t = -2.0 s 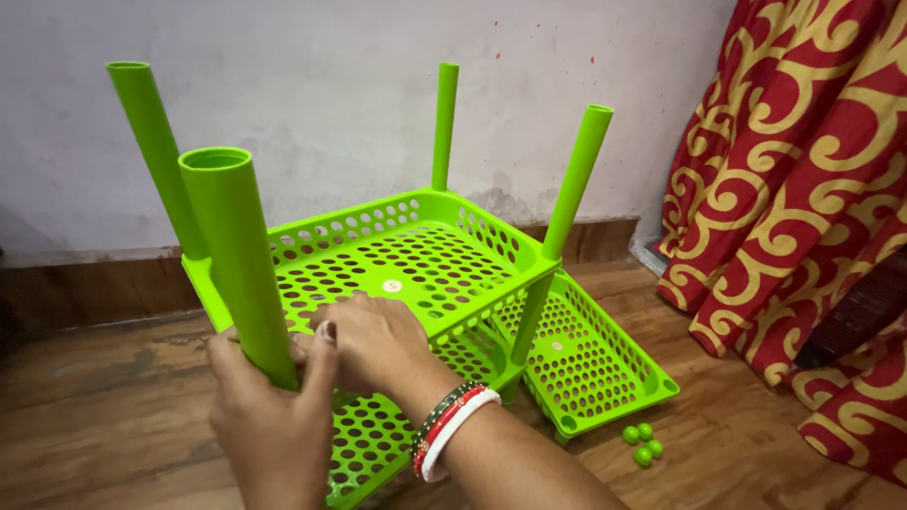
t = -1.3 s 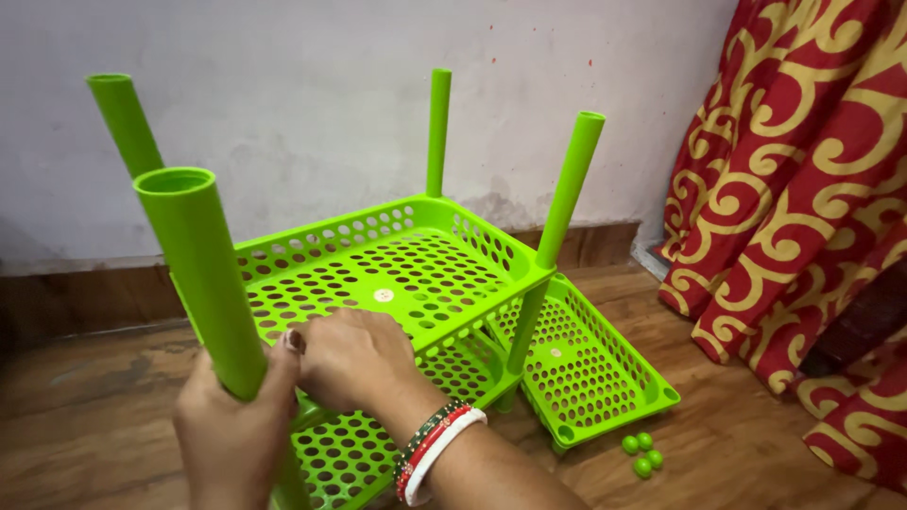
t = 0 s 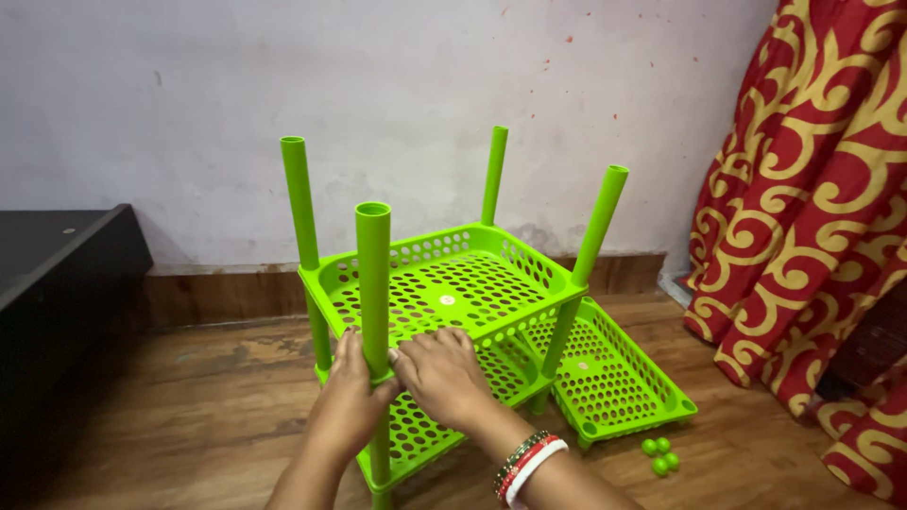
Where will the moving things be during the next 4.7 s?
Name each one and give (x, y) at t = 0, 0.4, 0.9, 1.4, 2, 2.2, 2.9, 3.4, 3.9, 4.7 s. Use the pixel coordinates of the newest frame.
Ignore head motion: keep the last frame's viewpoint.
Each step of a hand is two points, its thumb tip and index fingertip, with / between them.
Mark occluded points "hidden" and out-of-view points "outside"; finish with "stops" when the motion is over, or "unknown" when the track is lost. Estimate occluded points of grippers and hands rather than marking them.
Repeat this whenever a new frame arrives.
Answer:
green plastic tube: (374, 295) (374, 296) (373, 287) (372, 291) (372, 288) (375, 287) (360, 289) stops
green two-tier plastic rack: (446, 310) (462, 318) stops
left hand: (400, 377)/(359, 323) (403, 381)/(366, 319) (394, 361)/(374, 332) (407, 379)/(377, 340) (407, 372)/(373, 326) (411, 373)/(370, 326) (396, 338)/(356, 320) (393, 304)/(384, 318) (390, 295)/(376, 303) (392, 304)/(374, 314)
right hand: (396, 357)/(401, 356) (368, 347)/(368, 302) (352, 334)/(387, 322) (363, 326)/(366, 282) (366, 328)/(361, 281) (362, 328)/(376, 275) (407, 357)/(409, 348) (419, 415)/(407, 356) (421, 405)/(406, 352) (419, 406)/(404, 352)

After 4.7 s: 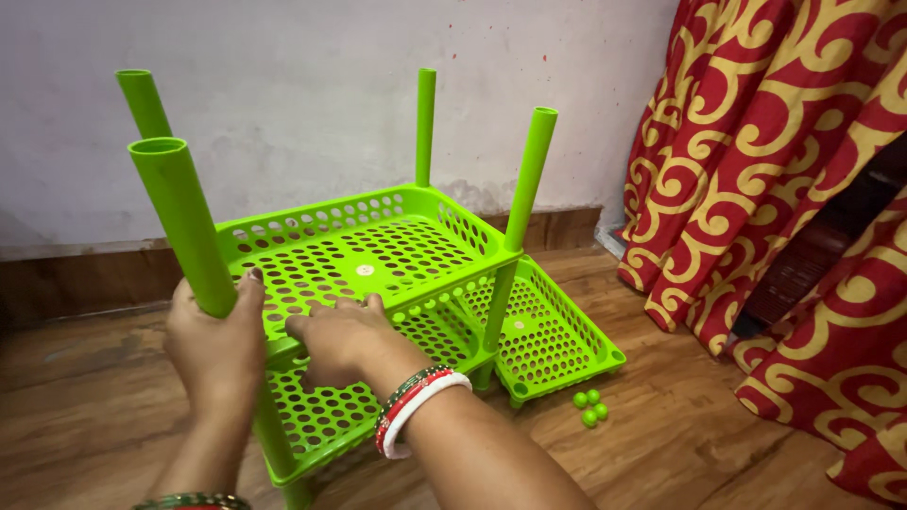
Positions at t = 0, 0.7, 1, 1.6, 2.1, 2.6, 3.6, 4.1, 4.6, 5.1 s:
left hand: (256, 275)/(236, 289) (240, 239)/(239, 252) (246, 226)/(232, 240) (247, 245)/(233, 257) (252, 236)/(245, 256) (251, 250)/(242, 268) (255, 249)/(242, 265) (256, 279)/(245, 281) (260, 266)/(254, 288) (261, 270)/(231, 285)

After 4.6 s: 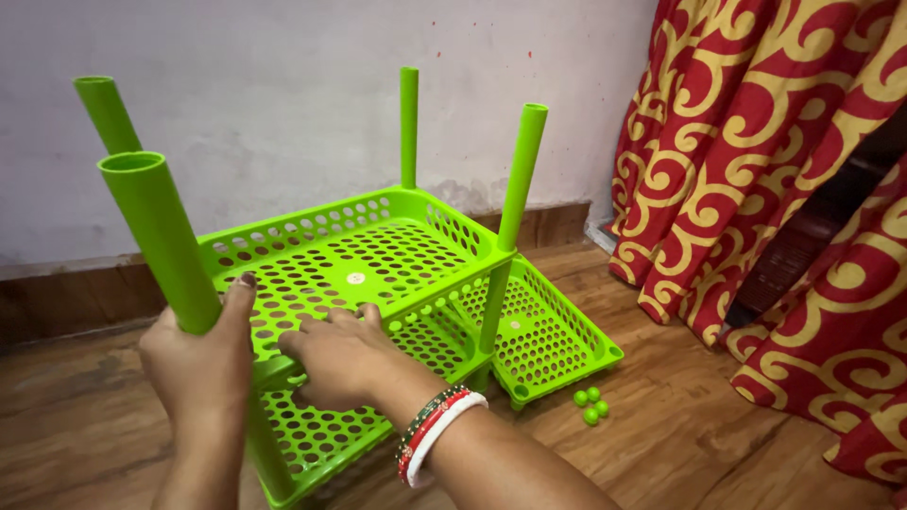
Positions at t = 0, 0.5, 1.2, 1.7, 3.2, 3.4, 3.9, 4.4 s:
green plastic tube: (184, 278) (185, 276) (177, 281) (180, 272) (182, 273) (194, 274) (190, 276) (202, 283)
left hand: (245, 284)/(239, 308) (247, 289)/(215, 306) (240, 290)/(232, 308) (227, 251)/(207, 267) (246, 380)/(204, 347) (230, 366)/(211, 350) (256, 377)/(220, 350) (252, 372)/(218, 343)
right hand: (302, 405)/(285, 349) (300, 405)/(287, 346) (296, 409)/(285, 349) (292, 409)/(289, 352) (175, 349)/(226, 312) (169, 340)/(233, 318) (193, 356)/(204, 277) (194, 355)/(246, 310)

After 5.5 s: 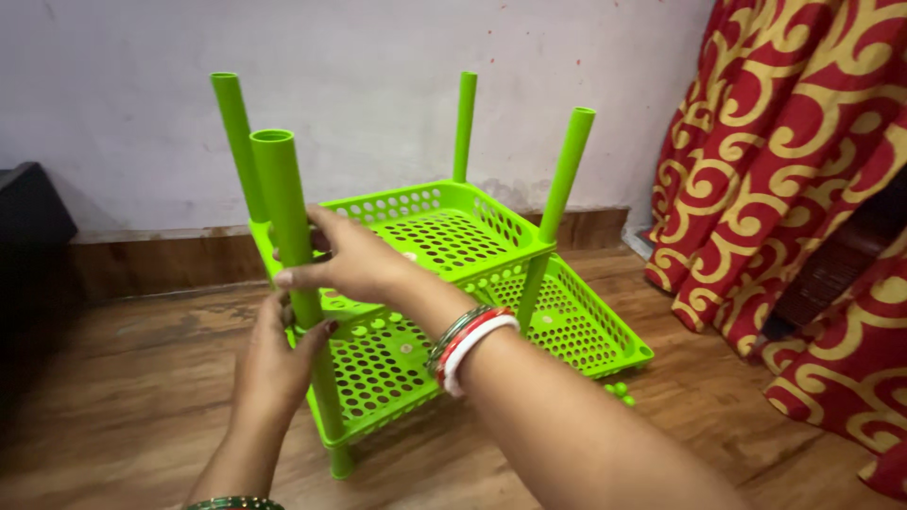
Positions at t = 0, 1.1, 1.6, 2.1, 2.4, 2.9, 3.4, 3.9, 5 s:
left hand: (329, 324)/(294, 294) (328, 322)/(295, 292) (330, 327)/(300, 303) (322, 327)/(296, 304) (325, 329)/(296, 303) (329, 340)/(296, 306) (324, 342)/(279, 322) (329, 336)/(335, 338) (339, 352)/(330, 348)
right hand: (277, 280)/(279, 222) (269, 273)/(297, 225) (274, 281)/(294, 220) (259, 275)/(304, 238) (249, 267)/(274, 224) (226, 216)/(245, 235) (219, 198)/(249, 229) (223, 206)/(220, 226) (213, 208)/(232, 229)

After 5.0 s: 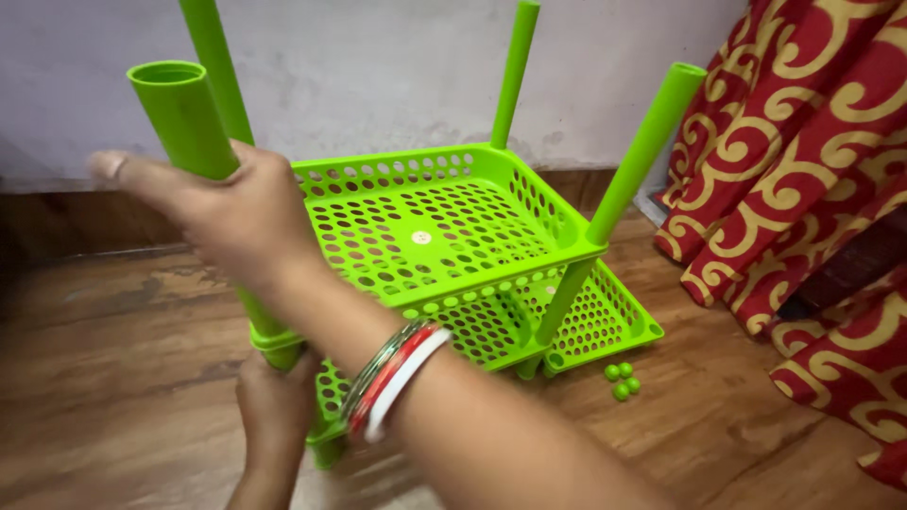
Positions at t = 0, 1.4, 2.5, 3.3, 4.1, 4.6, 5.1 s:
green plastic tube: (227, 213) (203, 204) (191, 204) (189, 208) (191, 205) (196, 204) (201, 204)
left hand: (315, 341)/(304, 335) (300, 348)/(293, 337) (297, 345)/(296, 338) (296, 344)/(288, 337) (299, 340)/(292, 339) (299, 343)/(284, 338) (274, 259)/(227, 222)
right hand: (117, 165)/(155, 194) (147, 277)/(213, 286) (142, 276)/(181, 278) (175, 304)/(182, 257) (217, 309)/(219, 247) (214, 273)/(234, 247) (351, 248)/(367, 245)

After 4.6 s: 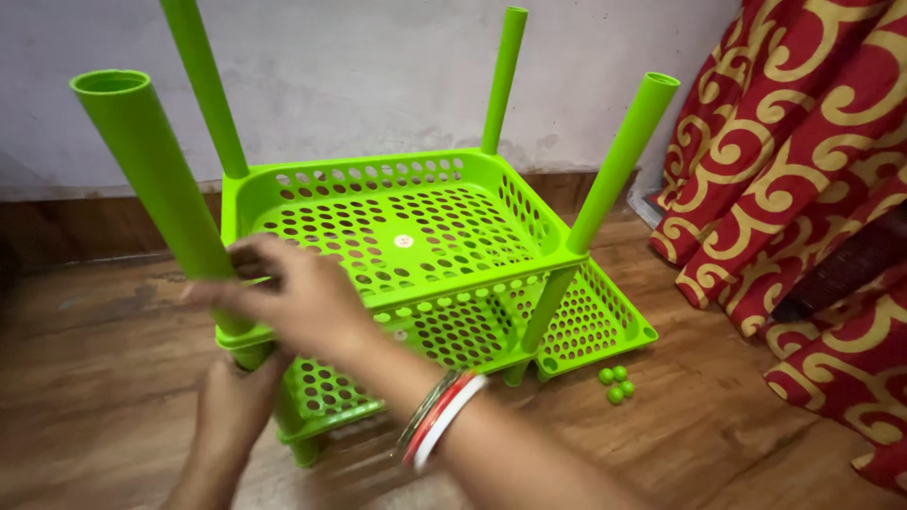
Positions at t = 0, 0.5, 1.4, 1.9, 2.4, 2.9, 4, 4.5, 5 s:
green plastic tube: (179, 213) (184, 213) (182, 211) (182, 221) (181, 203) (159, 236) (152, 230) (149, 220) (148, 204)
left hand: (291, 349)/(277, 344) (260, 267)/(212, 230) (248, 213)/(241, 238) (255, 247)/(255, 257) (272, 283)/(232, 273) (249, 296)/(206, 287) (213, 245)/(211, 259) (196, 192)/(200, 239) (216, 209)/(208, 230)
right hand: (197, 283)/(220, 255) (341, 253)/(358, 250) (342, 246)/(358, 253) (342, 247)/(358, 257) (336, 303)/(364, 270) (476, 289)/(491, 259) (462, 287)/(496, 271) (315, 364)/(351, 289) (344, 368)/(355, 289)

